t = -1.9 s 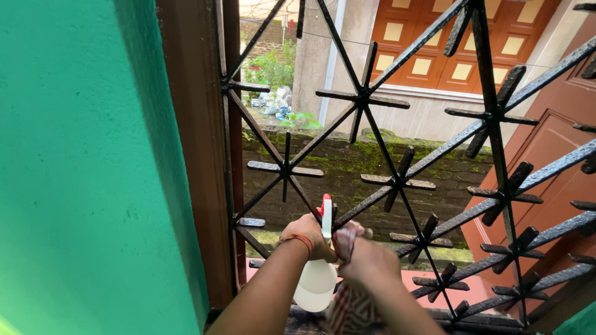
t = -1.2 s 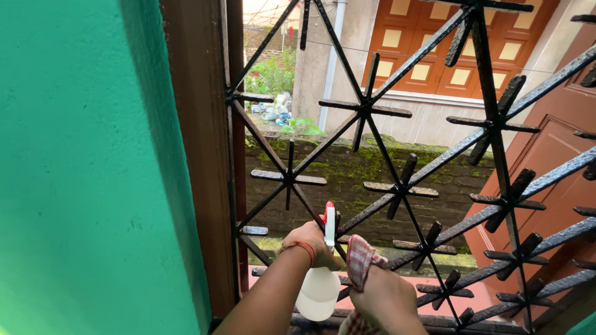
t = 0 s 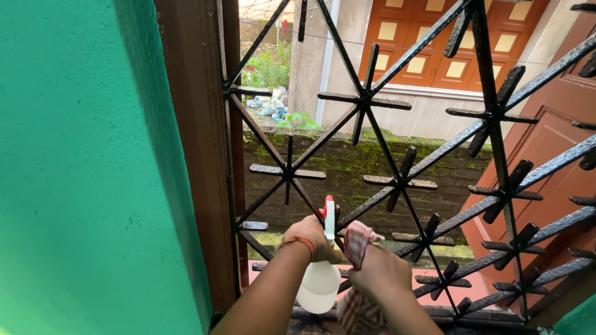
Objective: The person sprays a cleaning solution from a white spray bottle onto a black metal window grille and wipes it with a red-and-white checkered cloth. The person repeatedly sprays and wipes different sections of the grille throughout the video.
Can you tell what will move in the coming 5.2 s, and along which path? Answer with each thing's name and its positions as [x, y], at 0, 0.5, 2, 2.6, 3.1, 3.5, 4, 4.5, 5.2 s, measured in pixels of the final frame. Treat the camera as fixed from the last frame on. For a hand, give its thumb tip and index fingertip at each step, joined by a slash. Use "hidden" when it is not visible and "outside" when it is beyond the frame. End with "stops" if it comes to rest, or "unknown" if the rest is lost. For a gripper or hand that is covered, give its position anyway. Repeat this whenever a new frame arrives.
right hand: [352, 274]/[361, 258] [350, 276]/[359, 264] [343, 290]/[356, 275] [341, 288]/[355, 275] [344, 287]/[355, 273] [341, 285]/[354, 272] [341, 285]/[353, 271] [340, 286]/[353, 273] [344, 278]/[355, 262]

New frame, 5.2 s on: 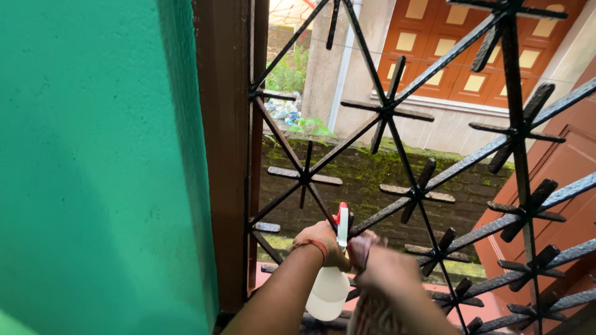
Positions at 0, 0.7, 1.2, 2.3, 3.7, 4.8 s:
right hand: [354, 285]/[366, 271] [363, 272]/[372, 259] [360, 281]/[371, 267] [360, 281]/[372, 268] [350, 267]/[363, 253] [355, 269]/[356, 258]

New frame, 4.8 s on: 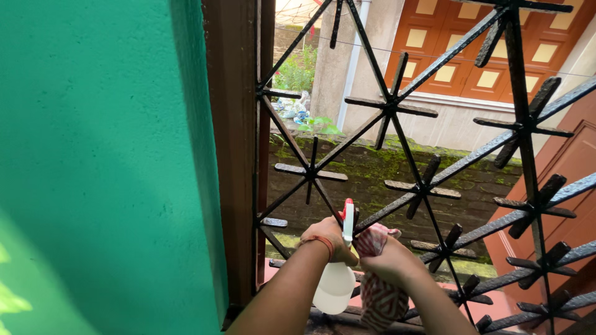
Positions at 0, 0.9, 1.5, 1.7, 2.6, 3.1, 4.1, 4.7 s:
red-and-white checkered cloth: [381, 279] [367, 273] [364, 278] [365, 288] [426, 285] [428, 301] [417, 300] [425, 295]
left hand: [356, 265]/[344, 231] [354, 264]/[344, 236] [353, 264]/[342, 235] [357, 266]/[343, 238] [352, 258]/[334, 249] [356, 261]/[341, 235] stops
right hand: [358, 263]/[360, 252] [361, 288]/[376, 275] [359, 296]/[370, 288] [356, 308]/[364, 285] [412, 283]/[429, 277] [417, 288]/[436, 279] [409, 285]/[426, 274] [414, 282]/[433, 268]

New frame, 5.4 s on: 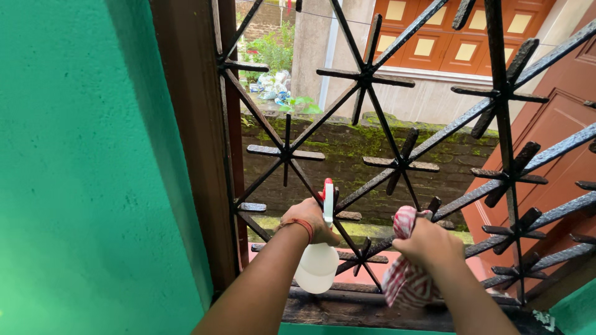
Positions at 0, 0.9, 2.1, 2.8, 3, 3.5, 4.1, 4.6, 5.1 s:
red-and-white checkered cloth: [406, 261] [400, 276] [395, 261] [391, 271] [400, 269] [405, 272] [348, 273] [355, 267] [355, 269]
right hand: [398, 246]/[416, 236] [391, 270]/[407, 255] [385, 251]/[398, 243] [382, 261]/[396, 252] [391, 258]/[406, 248] [397, 259]/[413, 244] [340, 268]/[356, 254] [347, 273]/[361, 258] [347, 275]/[365, 265]

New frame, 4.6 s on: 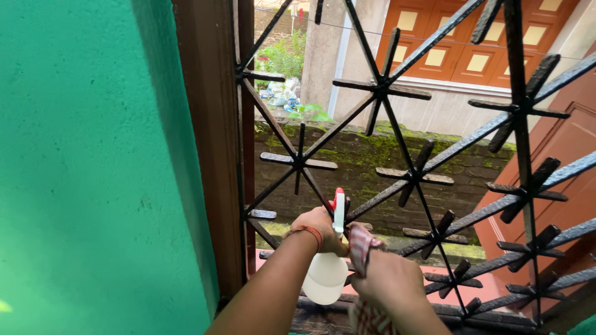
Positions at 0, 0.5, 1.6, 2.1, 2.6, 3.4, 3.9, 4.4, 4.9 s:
red-and-white checkered cloth: [365, 274] [365, 277] [375, 266] [373, 275] [361, 208] [359, 270] [382, 251] [389, 245] [390, 233]
left hand: [351, 254]/[335, 230] [351, 253]/[335, 221] [349, 252]/[334, 227] [347, 251]/[337, 223] [345, 253]/[333, 217] stops
right hand: [357, 280]/[371, 265] [357, 282]/[375, 272] [360, 260]/[376, 249] [345, 255]/[362, 247] [367, 237]/[369, 230] [355, 268]/[368, 263] [378, 248]/[396, 244] [393, 241]/[409, 234] [392, 235]/[402, 226]

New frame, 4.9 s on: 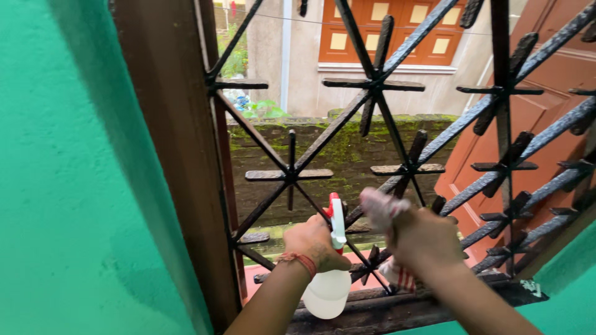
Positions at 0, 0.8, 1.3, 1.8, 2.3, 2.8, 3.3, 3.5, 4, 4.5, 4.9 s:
red-and-white checkered cloth: [388, 231] [383, 241] [380, 252] [362, 256] [356, 254] [361, 240] [381, 237] [358, 260] [359, 245] [405, 231] [358, 260]
left hand: [349, 268]/[325, 224] [350, 266]/[325, 230] [350, 265]/[324, 222] [349, 263]/[326, 217] [343, 265]/[320, 222] [342, 267]/[318, 219] [346, 262]/[321, 218] [347, 260]/[323, 219] [346, 264]/[322, 217] [351, 275]/[323, 228] [350, 260]/[322, 210]
right hand: [392, 233]/[399, 222] [377, 232]/[397, 224] [382, 243]/[395, 233] [358, 262]/[372, 246] [357, 265]/[371, 253] [369, 245]/[374, 230] [374, 233]/[393, 223] [351, 259]/[365, 239] [351, 253]/[368, 245] [397, 230]/[413, 222] [347, 261]/[366, 247]

